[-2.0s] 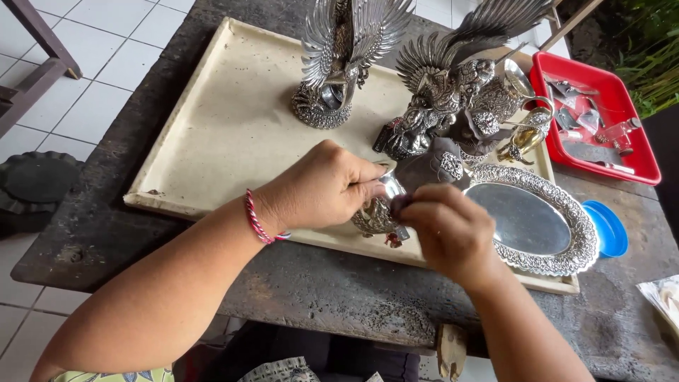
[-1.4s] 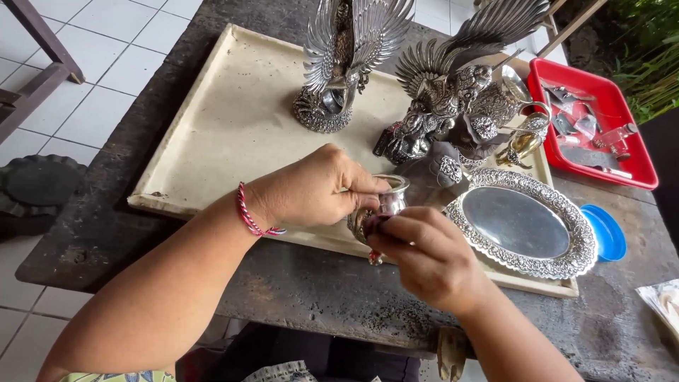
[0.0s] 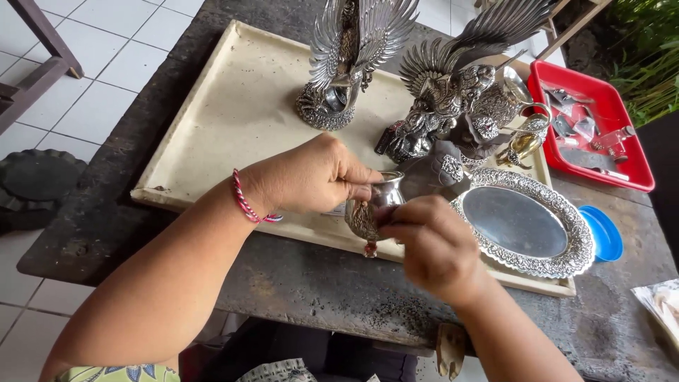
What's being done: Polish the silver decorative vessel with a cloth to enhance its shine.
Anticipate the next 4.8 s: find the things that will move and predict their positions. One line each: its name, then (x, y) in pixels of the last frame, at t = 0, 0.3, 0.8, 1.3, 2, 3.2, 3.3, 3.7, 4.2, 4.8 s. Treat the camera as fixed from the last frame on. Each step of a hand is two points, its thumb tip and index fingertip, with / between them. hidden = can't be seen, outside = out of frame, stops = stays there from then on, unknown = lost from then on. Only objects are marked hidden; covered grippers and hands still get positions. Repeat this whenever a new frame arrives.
small ornate silver vessel: (375, 207) (378, 210) (378, 205) (374, 204) (375, 204) (380, 203) (385, 197) (378, 199) (376, 200) (386, 198)
maroon polishing cloth: (384, 215) (399, 208) (365, 233) (399, 213) (406, 201) (397, 208) (389, 211) (358, 227) (392, 208) (367, 225)
left hand: (374, 196)/(394, 189) (383, 197)/(403, 188) (375, 194)/(395, 184) (370, 188)/(390, 179) (377, 203)/(364, 213) (382, 182)/(353, 202) (383, 180)/(353, 204) (376, 173)/(347, 190) (375, 171)/(346, 191) (381, 178)/(351, 196)
right hand: (397, 219)/(377, 232) (410, 211)/(395, 222) (375, 239)/(361, 253) (416, 209)/(403, 224) (413, 204)/(402, 213) (410, 205)/(395, 210) (381, 238)/(366, 242) (368, 239)/(359, 245) (409, 207)/(393, 220) (374, 229)/(362, 237)

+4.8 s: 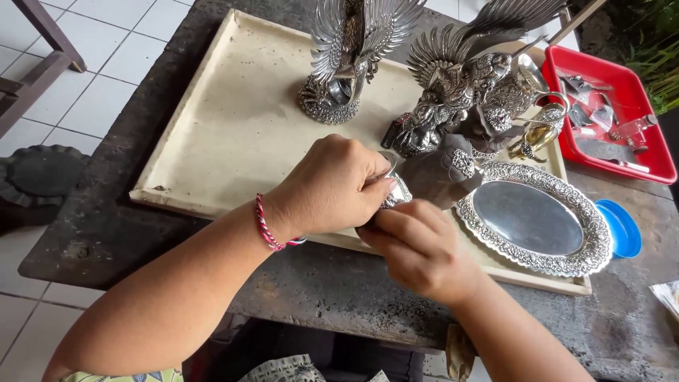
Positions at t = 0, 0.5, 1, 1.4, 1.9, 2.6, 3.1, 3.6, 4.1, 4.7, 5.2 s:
small ornate silver vessel: (390, 194) (383, 193) (380, 191) (391, 194) (383, 204) (387, 206) (389, 204) (389, 202) (383, 209) (383, 211) (386, 199)
maroon polishing cloth: (370, 223) (398, 205) (406, 187) (383, 216) (394, 208) (393, 217) (385, 219) (383, 219) (402, 203) (405, 192) (382, 215)
left hand: (385, 173)/(354, 193) (404, 170)/(371, 186) (399, 156)/(370, 182) (403, 163)/(372, 184) (406, 154)/(378, 184) (408, 158)/(380, 184) (413, 164)/(382, 188) (405, 153)/(377, 184) (409, 157)/(382, 182) (410, 157)/(384, 189) (405, 152)/(374, 183)
right hand: (378, 227)/(366, 235) (388, 213)/(396, 203) (412, 194)/(404, 196) (397, 228)/(384, 225) (399, 208)/(404, 223) (410, 212)/(390, 217) (400, 228)/(382, 233) (400, 224)/(385, 231) (418, 213)/(402, 215) (423, 190)/(406, 200) (402, 212)/(392, 220)

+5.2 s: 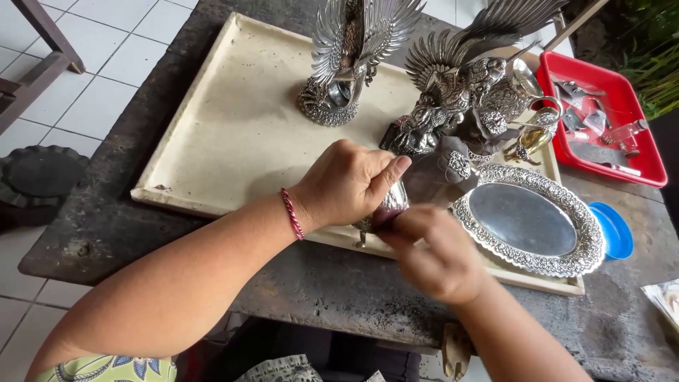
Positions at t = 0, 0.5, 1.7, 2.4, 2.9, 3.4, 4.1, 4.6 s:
maroon polishing cloth: (384, 218) (378, 220) (418, 195) (415, 196) (383, 221) (403, 203) stops
left hand: (407, 156)/(376, 186) (403, 149)/(370, 183) (422, 186)/(389, 204) (417, 189)/(383, 205) (413, 175)/(380, 196) (413, 164)/(377, 193) (411, 156)/(378, 186) (400, 166)/(379, 196)
right hand: (404, 214)/(394, 222) (398, 233)/(389, 241) (425, 195)/(426, 196) (422, 195)/(423, 194) (395, 226)/(377, 229) (417, 200)/(405, 205) (414, 202)/(397, 202) (413, 198)/(400, 203)

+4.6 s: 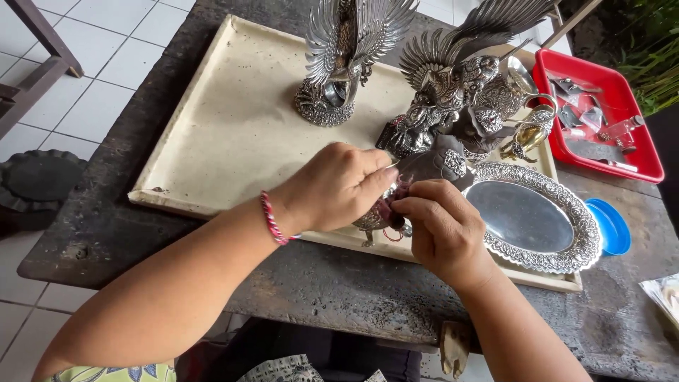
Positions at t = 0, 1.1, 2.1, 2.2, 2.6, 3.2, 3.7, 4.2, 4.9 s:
small ornate silver vessel: (377, 206) (384, 199) (378, 199) (380, 196) (371, 211) (376, 216) (392, 216) (393, 201) (387, 206)
maroon polishing cloth: (396, 203) (375, 220) (381, 211) (378, 211) (395, 193) (389, 208) (419, 198) (398, 212) (367, 234)
left hand: (394, 168)/(374, 199) (401, 157)/(367, 199) (400, 147)/(363, 185) (398, 146)/(361, 184) (402, 154)/(369, 189) (400, 156)/(372, 206) (403, 185)/(374, 218) (402, 185)/(373, 216) (400, 180)/(367, 203)
right hand: (408, 200)/(395, 205) (377, 232)/(363, 232) (391, 227)/(378, 232) (388, 227)/(377, 230) (396, 204)/(385, 206) (391, 213)/(393, 203) (417, 191)/(421, 191) (384, 227)/(377, 233) (372, 242)/(374, 236)

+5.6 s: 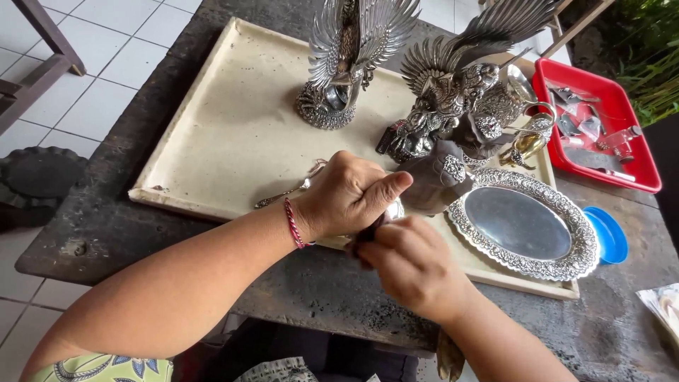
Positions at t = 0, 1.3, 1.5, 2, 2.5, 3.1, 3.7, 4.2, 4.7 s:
small ornate silver vessel: (388, 212) (374, 206) (377, 218) (384, 204) (373, 218) (368, 200) (376, 217) (384, 211) (383, 202)
maroon polishing cloth: (364, 238) (387, 210) (401, 202) (386, 219) (390, 206) (386, 208) (396, 206) (401, 201) (407, 203)
left hand: (405, 169)/(371, 205) (400, 152)/(368, 194) (404, 150)/(376, 198) (403, 170)/(370, 196) (401, 157)/(369, 201) (383, 142)/(357, 187) (405, 160)/(381, 200) (393, 186)/(376, 214) (399, 208)/(369, 210)
right hand: (374, 240)/(362, 250) (373, 236)/(362, 239) (413, 204)/(401, 208) (367, 259)/(358, 245) (396, 216)/(387, 218) (384, 238)/(368, 242) (408, 215)/(389, 222) (413, 201)/(404, 210) (418, 198)/(408, 203)

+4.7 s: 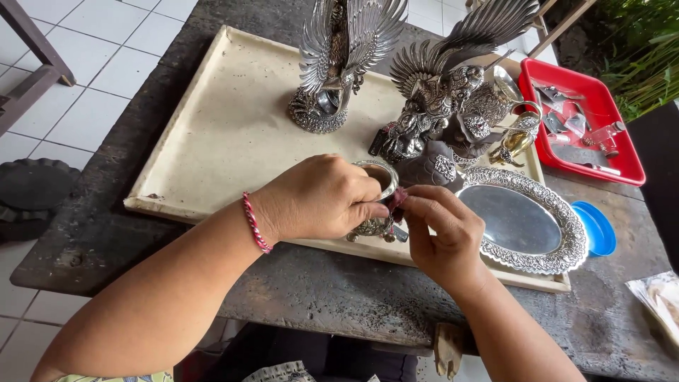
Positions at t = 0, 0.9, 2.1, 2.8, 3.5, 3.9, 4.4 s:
small ornate silver vessel: (373, 204) (371, 200) (371, 184) stops
maroon polishing cloth: (397, 204) (391, 205) (370, 216) (380, 205) (384, 206) (384, 207) (388, 203)
left hand: (389, 209)/(360, 212) (387, 213)/(347, 213) (401, 188)/(364, 197) (396, 176)/(367, 189) (399, 182)/(368, 193) (395, 175)/(367, 193) (397, 175)/(369, 189)
right hand: (407, 198)/(397, 204) (401, 206)/(392, 214) (366, 232)/(355, 235) (365, 225)/(355, 232) (366, 229)/(357, 236) (378, 222)/(368, 225) (386, 218)/(375, 220)

